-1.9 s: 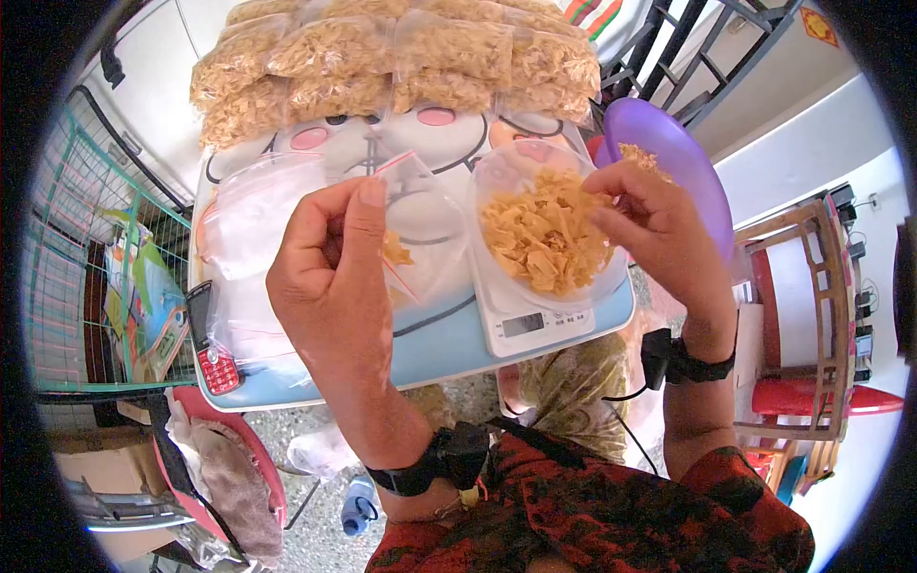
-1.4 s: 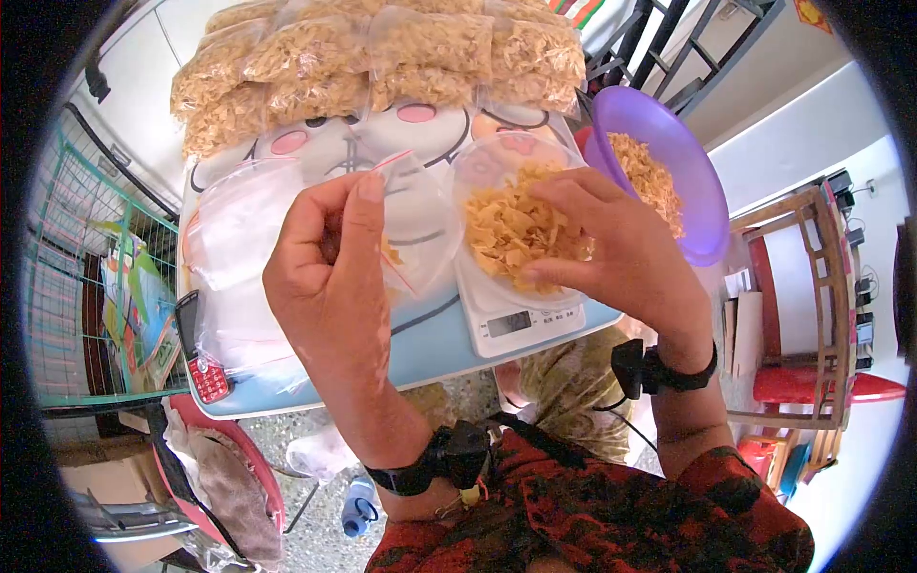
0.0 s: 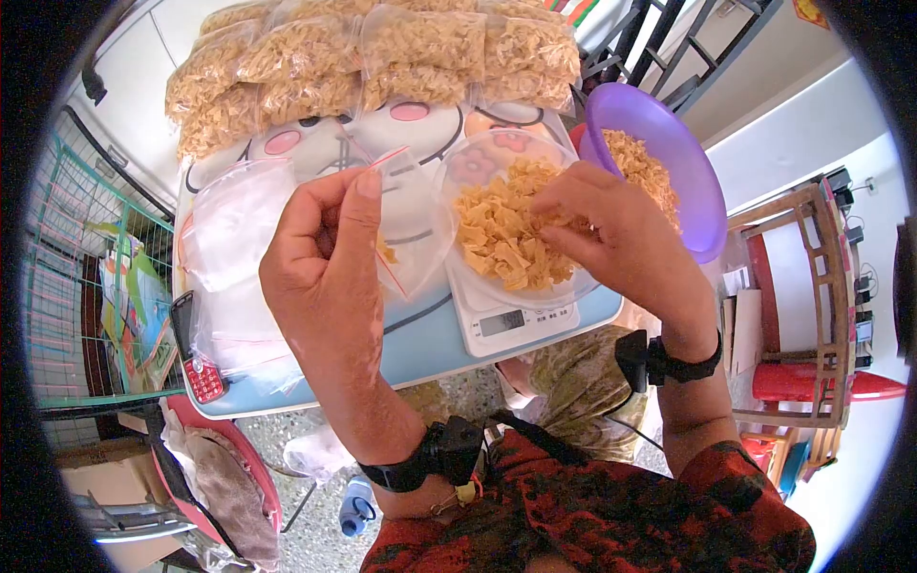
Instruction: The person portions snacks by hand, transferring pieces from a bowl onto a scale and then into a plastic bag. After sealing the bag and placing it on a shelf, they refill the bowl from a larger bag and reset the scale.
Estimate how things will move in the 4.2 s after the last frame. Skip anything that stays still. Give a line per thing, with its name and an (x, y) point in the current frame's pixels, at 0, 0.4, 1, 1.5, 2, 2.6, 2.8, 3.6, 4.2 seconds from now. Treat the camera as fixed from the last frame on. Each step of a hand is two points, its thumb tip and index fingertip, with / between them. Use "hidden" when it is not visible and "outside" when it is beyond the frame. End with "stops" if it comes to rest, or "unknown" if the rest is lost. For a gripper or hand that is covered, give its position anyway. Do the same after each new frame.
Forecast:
clear zip bag with red seal: (410, 229) (409, 225) (415, 226) (393, 253) (380, 262) (377, 265) (373, 260) (336, 242) (382, 227)
handful of yellow snack chips: (566, 218) (580, 176) (559, 168) (388, 229) (372, 206) (368, 231) hidden hidden hidden
left hand: (365, 174)/(367, 177) (351, 174)/(355, 185) (360, 176)/(368, 186) (343, 182)/(362, 194) (321, 190)/(343, 202) (321, 191)/(336, 197) (309, 196)/(326, 201) (251, 205)/(269, 200) (321, 185)/(331, 189)
right hand: (556, 236)/(546, 202) (599, 158)/(587, 151) (580, 151)/(567, 143) (406, 225)/(404, 197) (403, 213)/(382, 175) (383, 237)/(411, 213) (393, 317)/(392, 258) (571, 253)/(564, 210) (567, 254)/(550, 223)

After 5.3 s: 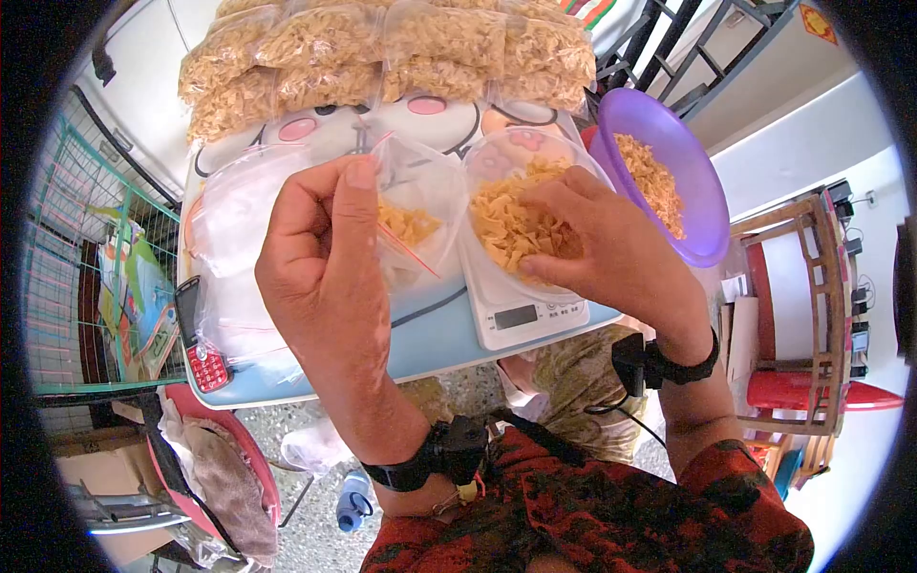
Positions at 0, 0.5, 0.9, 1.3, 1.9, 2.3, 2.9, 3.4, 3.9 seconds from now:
clear zip bag with red seal: (415, 215) (410, 216) (410, 216) (403, 218) (409, 216) (409, 215) (409, 216) (410, 218) (420, 233)
handful of yellow snack chips: hidden hidden hidden hidden hidden (563, 230) (583, 178) (594, 175) (590, 172)
right hand: (543, 256)/(538, 200) (578, 221)/(582, 202) (548, 256)/(534, 204) (581, 221)/(575, 203) (573, 261)/(556, 210) (571, 245)/(564, 218) (605, 175)/(592, 159) (626, 162)/(585, 139) (621, 166)/(585, 143)

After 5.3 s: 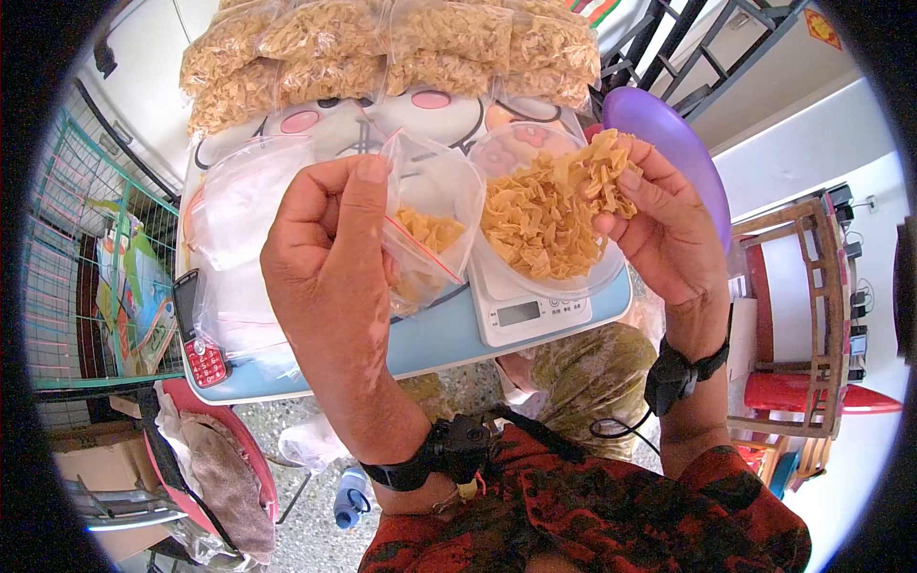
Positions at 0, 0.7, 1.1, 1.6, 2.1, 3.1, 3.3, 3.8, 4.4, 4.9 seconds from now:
clear zip bag with red seal: hidden (426, 224) (423, 224) (424, 224) (427, 222) (426, 224) (427, 224) (429, 232) (407, 247) (413, 254)
handful of yellow snack chips: (605, 173) (600, 180) (599, 186) (593, 186) (596, 189) (604, 190) (601, 181) (501, 133) (414, 211) (411, 202)
right hand: (635, 169)/(604, 144) (630, 171)/(601, 146) (626, 173)/(602, 160) (623, 174)/(602, 161) (623, 178)/(599, 164) (623, 185)/(591, 161) (626, 173)/(602, 153) (522, 136)/(486, 88) (440, 222)/(422, 184) (429, 213)/(432, 188)

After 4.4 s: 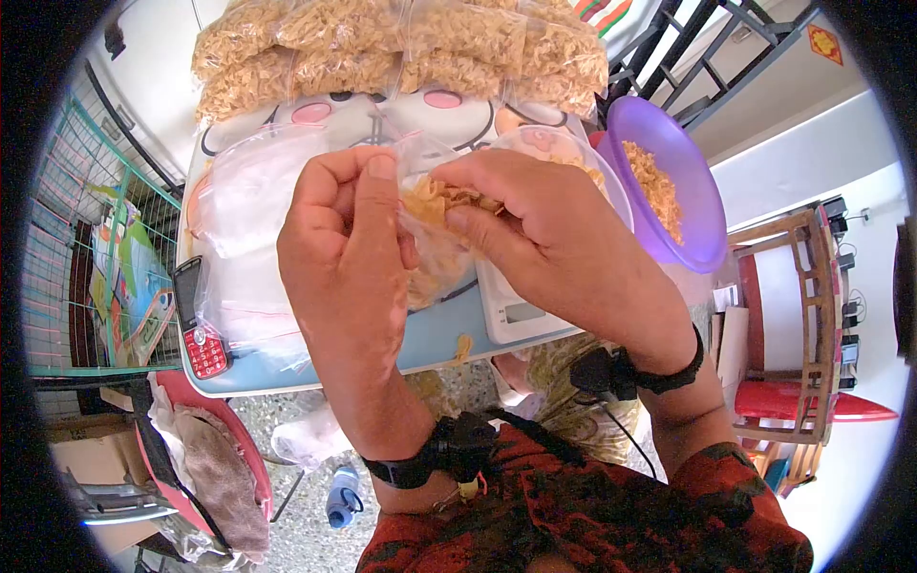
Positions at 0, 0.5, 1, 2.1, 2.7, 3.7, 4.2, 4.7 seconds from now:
clear zip bag with red seal: (434, 236) (440, 243) (430, 248) (395, 240) (401, 236) (421, 223) hidden hidden
left hand: (384, 156)/(392, 165) (395, 157)/(403, 164) (388, 161)/(395, 170) (320, 177)/(329, 184) (330, 173)/(340, 183) (343, 172)/(345, 168) unknown
right hand: (467, 214)/(451, 176) (455, 205)/(458, 181) (446, 207)/(440, 183) (514, 372)/(493, 350) (474, 396)/(459, 372) (773, 530)/outside unknown

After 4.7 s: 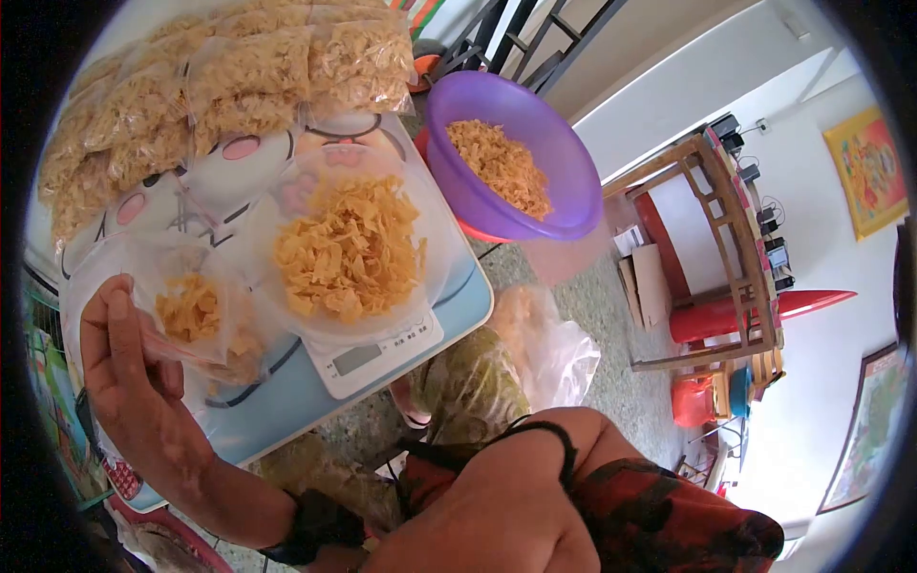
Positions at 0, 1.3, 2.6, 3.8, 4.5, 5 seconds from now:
clear zip bag with red seal: hidden (181, 321) (183, 316) (163, 360) (154, 374) (139, 346)
handful of yellow snack chips: hidden (374, 178) (362, 197) (136, 329) (142, 325) hidden

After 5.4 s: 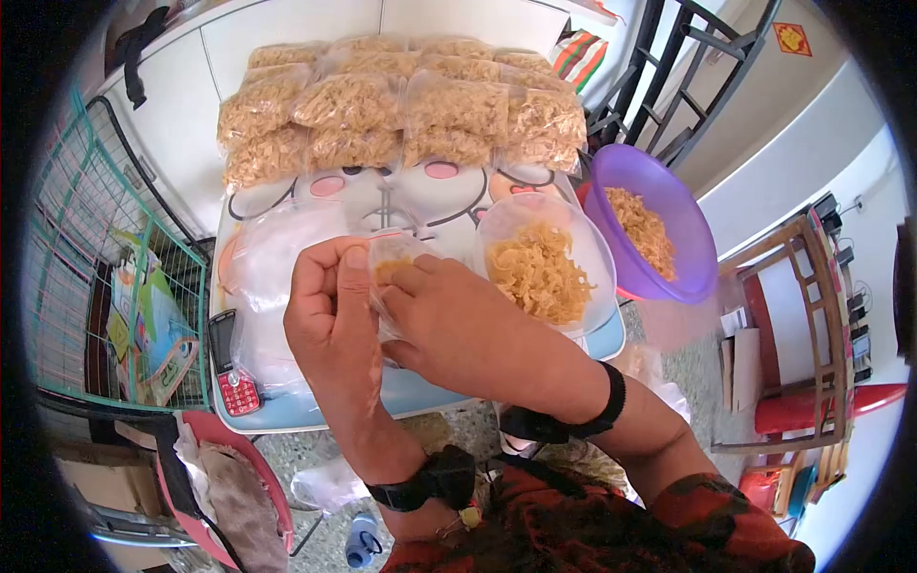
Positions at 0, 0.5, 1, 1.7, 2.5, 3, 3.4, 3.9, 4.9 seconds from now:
clear zip bag with red seal: (397, 275) (418, 294) (450, 285) stops
handful of yellow snack chips: hidden hidden hidden hidden hidden (569, 250) (570, 252) (569, 266) (593, 234)
left hand: (356, 245)/(363, 246) (354, 250)/(356, 246) (409, 246)/(399, 233) (400, 245)/(399, 249) (394, 245)/(394, 246) (392, 246)/(392, 246) (395, 246)/(393, 245) stops
right hand: (402, 352)/(397, 307) (580, 304)/(571, 275) (534, 299)/(520, 252) (578, 269)/(595, 252) (577, 270)/(582, 237) (583, 259)/(580, 232) (590, 253)/(585, 230) (563, 284)/(573, 238) (607, 240)/(589, 219)

